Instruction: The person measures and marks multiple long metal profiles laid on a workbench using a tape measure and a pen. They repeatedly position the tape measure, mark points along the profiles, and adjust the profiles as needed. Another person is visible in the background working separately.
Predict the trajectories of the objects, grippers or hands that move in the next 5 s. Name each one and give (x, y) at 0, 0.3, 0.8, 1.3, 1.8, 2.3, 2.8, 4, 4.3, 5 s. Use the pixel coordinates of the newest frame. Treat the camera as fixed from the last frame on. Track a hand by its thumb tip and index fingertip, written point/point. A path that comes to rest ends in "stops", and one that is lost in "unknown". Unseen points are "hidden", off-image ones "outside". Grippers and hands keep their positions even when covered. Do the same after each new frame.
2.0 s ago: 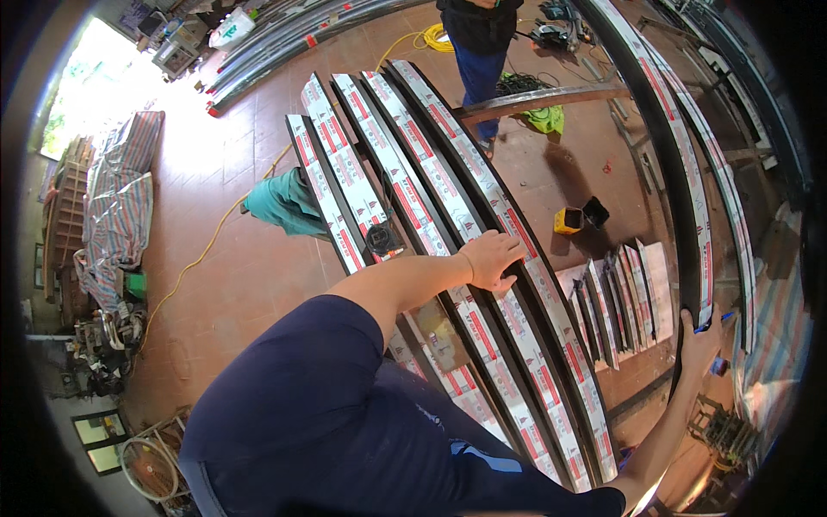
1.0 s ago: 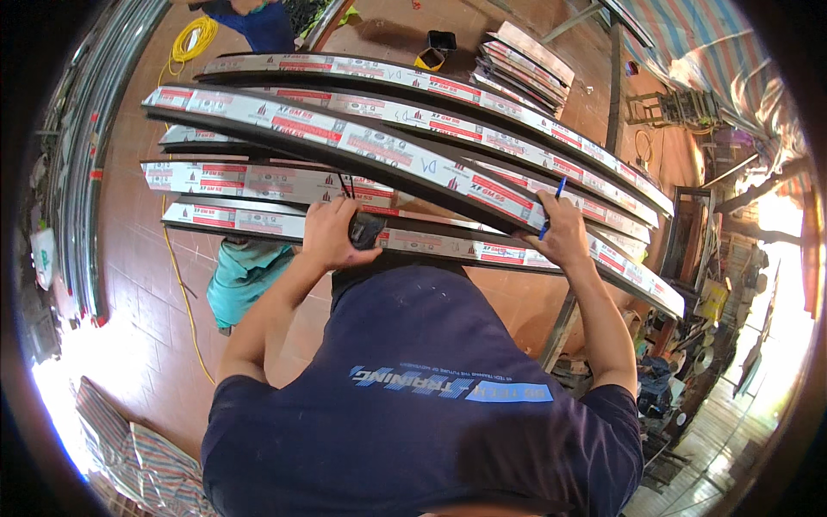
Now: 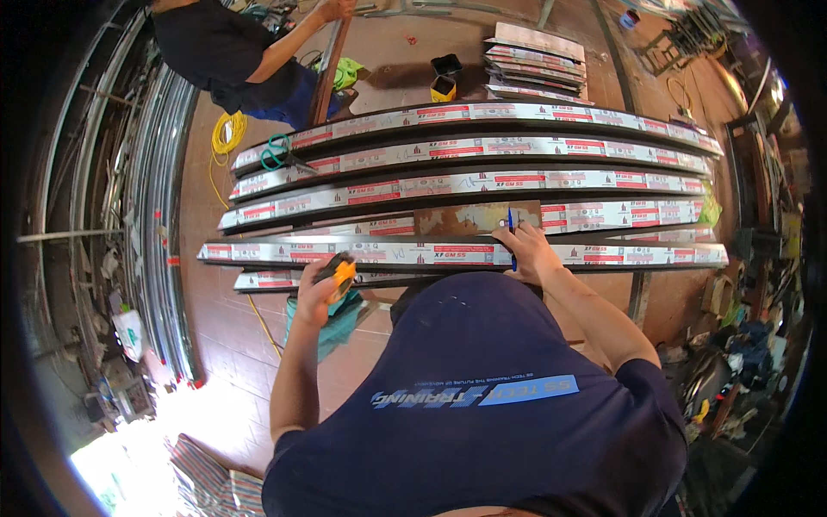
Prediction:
long metal profile with white and red film: (452, 256) (465, 257) (497, 266) stops
long metal profile with white and red film: (459, 221) (459, 221) (459, 221) (459, 221) (476, 222) (480, 225) (478, 231) (495, 223) (495, 218) (513, 221)
black and yellow tape measure: (336, 275) (316, 229) (349, 196) stops
blue pen: (512, 235) (515, 224) (557, 201) (544, 194) (543, 195) (551, 201) (555, 189) (571, 201) (571, 195) (557, 194)
worn grey metal template jig: (476, 220) (476, 220) (476, 220) (476, 220) (479, 221) (480, 223) (478, 214) (497, 194) (488, 187) (476, 199)
left hand: (331, 282)/(340, 261) (327, 249)/(315, 219) (364, 207)/(334, 187) (426, 221)/(399, 216) (423, 205)/(407, 225) (418, 200)/(410, 221) (415, 197)/(410, 216) (435, 162)/(430, 177) (416, 153)/(414, 169) (415, 166)/(397, 189)
right hand: (504, 275)/(496, 234) (500, 260)/(502, 221) (529, 214)/(548, 195) (519, 213)/(537, 194) (518, 198)/(537, 197) (531, 198)/(549, 202) (527, 192)/(548, 190) (555, 216)/(562, 204) (557, 200)/(562, 194) (539, 201)/(551, 197)

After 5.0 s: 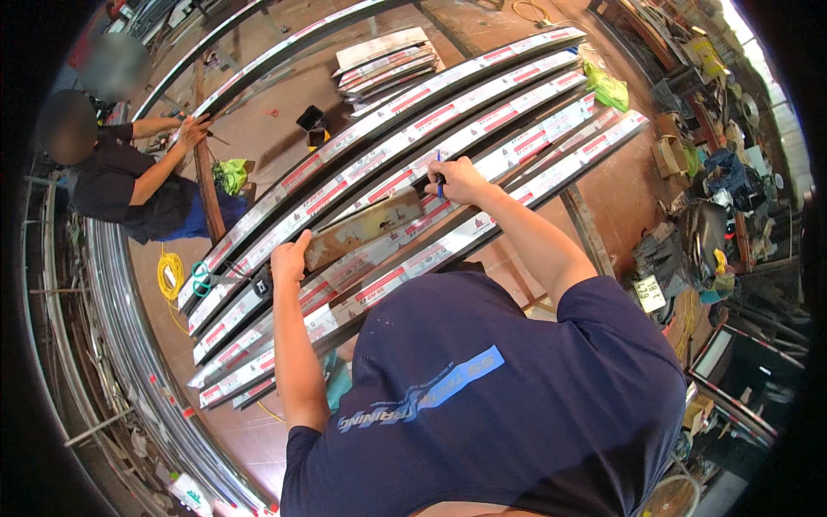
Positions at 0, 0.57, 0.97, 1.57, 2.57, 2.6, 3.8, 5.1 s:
long metal profile with white and red film: (429, 260) (429, 260) (429, 260) (429, 260) (429, 260) (429, 260) (399, 271) (401, 268)
long metal profile with white and red film: (413, 224) (406, 228) (396, 238) (394, 236) (383, 245) stops
blue pen: (439, 176) (441, 178) (444, 178) (440, 175) (439, 248) (442, 248) (460, 270) (452, 239)
worn grey metal template jig: (366, 227) (374, 221) (372, 233) (312, 206) (398, 282) (401, 282) (423, 297) (411, 283)
left hand: (307, 229)/(305, 256) (357, 250)/(331, 222) (356, 254)/(335, 239) (309, 237)/(287, 233) (401, 305)/(389, 276) (402, 306)/(386, 275) (342, 332)/(336, 291) (379, 315)/(354, 282)
right hand: (426, 192)/(436, 181) (428, 192)/(439, 183) (429, 194)/(442, 185) (432, 194)/(436, 183) (450, 288)/(422, 254) (453, 287)/(424, 252) (466, 282)/(440, 268) (462, 277)/(433, 237)

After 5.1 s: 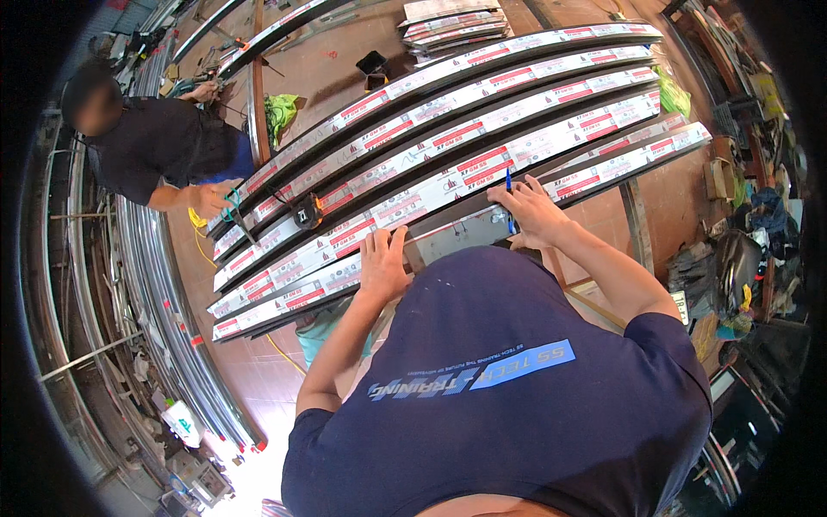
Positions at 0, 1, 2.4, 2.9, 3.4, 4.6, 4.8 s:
long metal profile with white and red film: (452, 220) (464, 219) (504, 199) stops
black and yellow tape measure: (308, 212) (308, 212) (421, 204) (431, 221) (322, 288) (334, 276) (337, 280)
blue pen: (509, 200) (531, 164) (467, 197) (484, 199) (616, 123) (540, 149) (533, 148)
left hand: (420, 265)/(401, 225) (423, 263)/(393, 227) (421, 221)/(408, 182) (436, 232)/(434, 220) (333, 283)/(332, 282) (347, 258)/(344, 264) (349, 261)/(346, 270)
right hand: (512, 241)/(491, 194) (534, 222)/(516, 168) (443, 195)/(443, 189) (463, 208)/(466, 207) (617, 106)/(614, 109) (527, 134)/(527, 140) (518, 134)/(516, 141)

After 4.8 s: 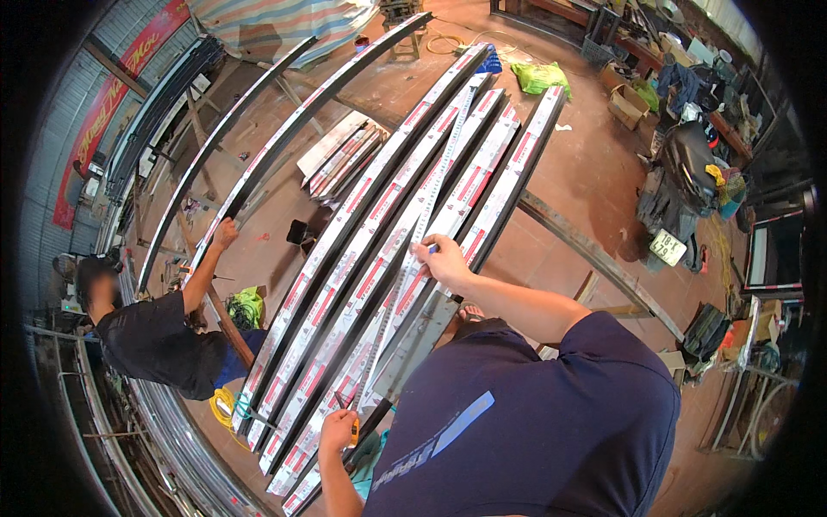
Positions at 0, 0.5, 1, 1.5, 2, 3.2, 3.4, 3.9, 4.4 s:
black and yellow tape measure: (351, 430) (355, 433) (350, 446) (358, 449) stops
blue pen: (433, 248) (488, 209) (529, 180) (539, 174) (524, 235) (477, 305) stops
left hand: (354, 412)/(357, 419) (361, 414)/(360, 420) (356, 427)/(354, 432) (364, 428)/(363, 435) stops
right hand: (413, 247)/(417, 252) (486, 184)/(486, 190) (517, 178)/(518, 184) (523, 173)/(524, 179) (506, 226)/(511, 234) (455, 303)/(456, 309) stops

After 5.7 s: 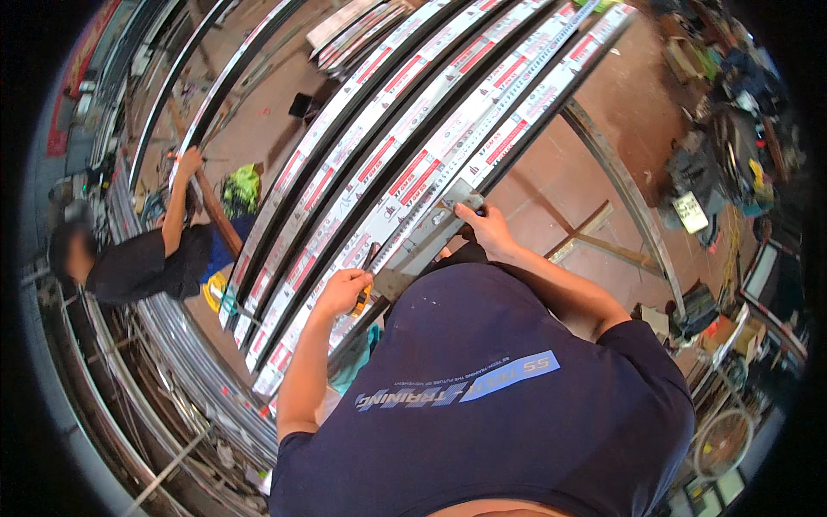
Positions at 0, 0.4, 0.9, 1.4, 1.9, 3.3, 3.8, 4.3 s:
black and yellow tape measure: (360, 299) (360, 291) (342, 317) (335, 318) (331, 331) (352, 338) stops
blue pen: (482, 211) (517, 199) (590, 75) (592, 57) (579, 66) (516, 111) stops
left hand: (370, 275)/(368, 286) (371, 272)/(370, 283) (357, 297)/(353, 303) (349, 297)/(345, 305) (342, 309)/(339, 316) (365, 314)/(360, 321) stops
right hand: (455, 204)/(458, 205) (494, 178)/(508, 182) (580, 60)/(574, 70) (584, 40)/(579, 55) (573, 50)/(575, 66) (502, 115)/(506, 123) (507, 120)/(510, 122) (505, 122)/(509, 122)

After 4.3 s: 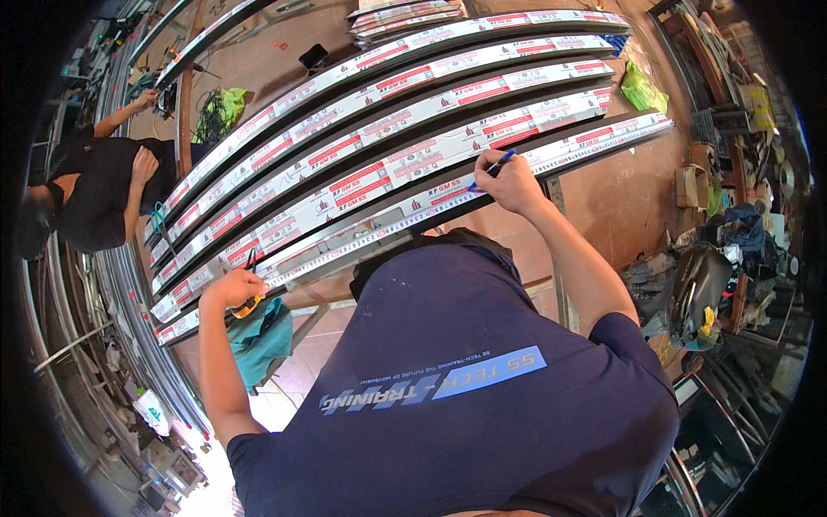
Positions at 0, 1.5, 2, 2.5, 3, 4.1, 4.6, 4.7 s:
long metal profile with white and red film: (394, 224) (394, 224) (394, 224) (394, 224) (394, 224) (379, 233) stops
black and yellow tape measure: (247, 304) (262, 242) (255, 224) (250, 242) (240, 243) stops
blue pen: (492, 168) (322, 241) (460, 240) (450, 236) (448, 237) hidden hidden hidden
worn grey metal template jig: (354, 242) (354, 242) (354, 242) (349, 249) (346, 251) (366, 268) (404, 270) (408, 267)
left hand: (265, 290)/(260, 292) (277, 257)/(259, 231) (274, 230)/(247, 206) (274, 258)/(251, 230) (296, 292)/(278, 249) (289, 283)/(281, 254) stops
right hand: (477, 171)/(480, 172) (307, 253)/(302, 241) (432, 229)/(450, 218) (423, 225)/(439, 225) (420, 226)/(436, 234) (378, 269)/(393, 253) (431, 265)/(432, 248) (435, 263)/(435, 247)

